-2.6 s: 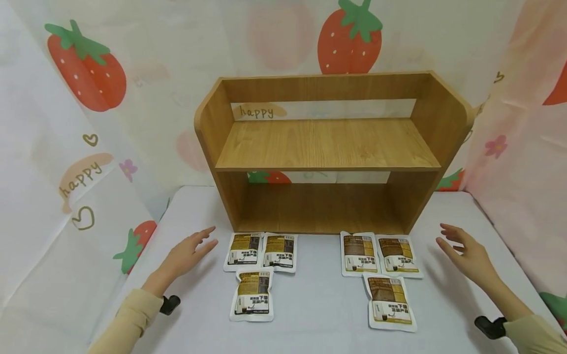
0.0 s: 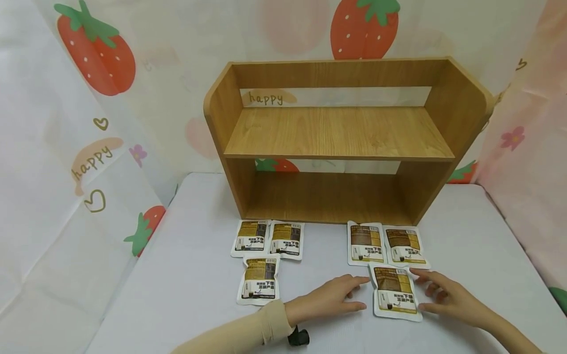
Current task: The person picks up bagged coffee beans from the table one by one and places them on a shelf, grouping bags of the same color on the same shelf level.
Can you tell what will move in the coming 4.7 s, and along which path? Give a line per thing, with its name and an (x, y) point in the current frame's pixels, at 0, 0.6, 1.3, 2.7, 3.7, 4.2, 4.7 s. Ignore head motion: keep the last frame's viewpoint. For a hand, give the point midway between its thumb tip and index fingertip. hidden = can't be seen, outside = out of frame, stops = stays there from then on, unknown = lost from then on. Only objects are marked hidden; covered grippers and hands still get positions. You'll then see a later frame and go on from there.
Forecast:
brown and white coffee bag: (395, 292) (395, 292) (395, 292) (370, 266) (378, 231) (384, 211) (393, 196)
left hand: (360, 284) (369, 282) (371, 285) (350, 263) (356, 232) (360, 214) (367, 200)
right hand: (402, 281) (399, 285) (397, 284) (373, 260) (383, 231) (388, 215) (398, 203)

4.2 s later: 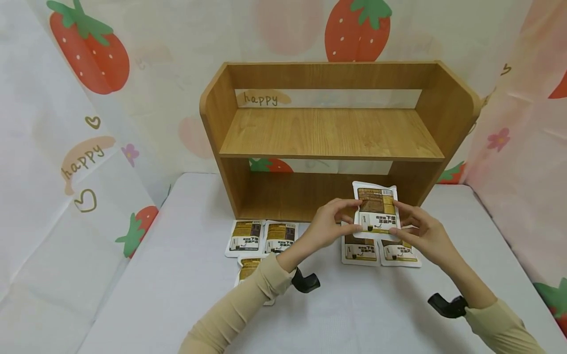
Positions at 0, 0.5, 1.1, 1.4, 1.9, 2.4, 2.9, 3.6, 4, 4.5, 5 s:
brown and white coffee bag: (377, 210) (386, 195) (394, 172) (395, 165) (397, 150) (397, 139) stops
left hand: (354, 213) (360, 199) (367, 179) (369, 173) (371, 159) (373, 149) (373, 142) (372, 140) (372, 143) (367, 151) (360, 172)
right hand: (381, 214) (390, 202) (399, 182) (400, 175) (401, 161) (402, 151) (401, 143) (400, 143) (402, 144) (410, 154) (407, 171)

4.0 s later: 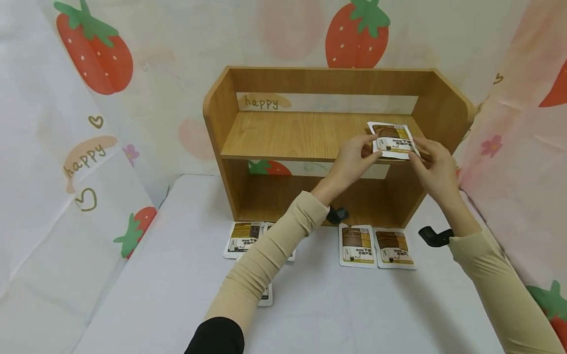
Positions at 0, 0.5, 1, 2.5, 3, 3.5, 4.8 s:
left hand: (371, 147) (365, 154) (358, 175) (370, 233) (373, 241) (377, 243) (386, 246)
right hand: (399, 148) (407, 158) (404, 175) (391, 224) (394, 233) (392, 239) (397, 241)

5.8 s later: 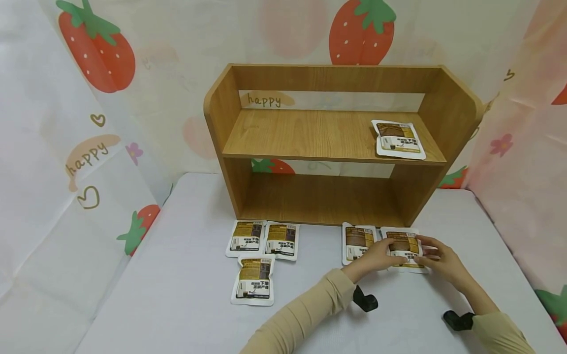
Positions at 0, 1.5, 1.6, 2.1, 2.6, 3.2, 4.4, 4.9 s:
brown and white coffee bag: (404, 249) (394, 233) (392, 231) (379, 224) (366, 214) (355, 206) (339, 178) (337, 167)
left hand: (389, 245) (373, 231) (370, 230) (358, 225) (344, 216) (333, 210) (315, 187) (315, 178)
right hand: (402, 241) (395, 232) (393, 231) (381, 225) (370, 216) (361, 210) (347, 189) (346, 180)

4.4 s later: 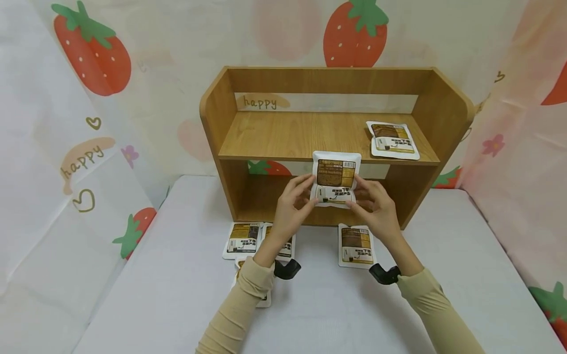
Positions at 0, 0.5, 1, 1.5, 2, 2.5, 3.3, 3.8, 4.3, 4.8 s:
brown and white coffee bag: (335, 179) (332, 168) (333, 151) (330, 142) stops
left hand: (311, 188) (311, 179) (312, 164) (313, 156) (313, 148) (314, 148) (313, 146) (314, 147) (315, 149) (321, 166)
right hand: (343, 189) (341, 180) (341, 168) (338, 160) (336, 153) (335, 151) (335, 151) (335, 150) (335, 151) (339, 163)

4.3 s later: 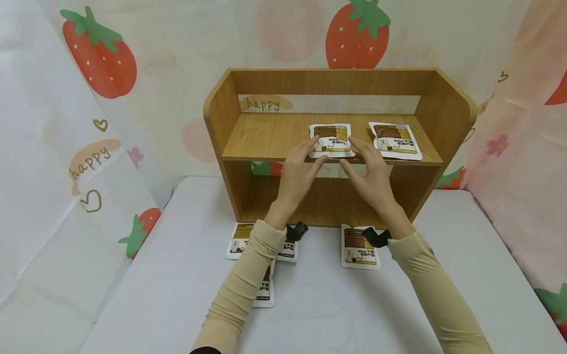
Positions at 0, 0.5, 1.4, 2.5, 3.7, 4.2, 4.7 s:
left hand: (318, 150) (323, 166) (331, 195) (338, 227) (340, 241) (341, 244) (336, 241)
right hand: (337, 152) (342, 164) (356, 184) (361, 222) (365, 243) (360, 244) (355, 241)

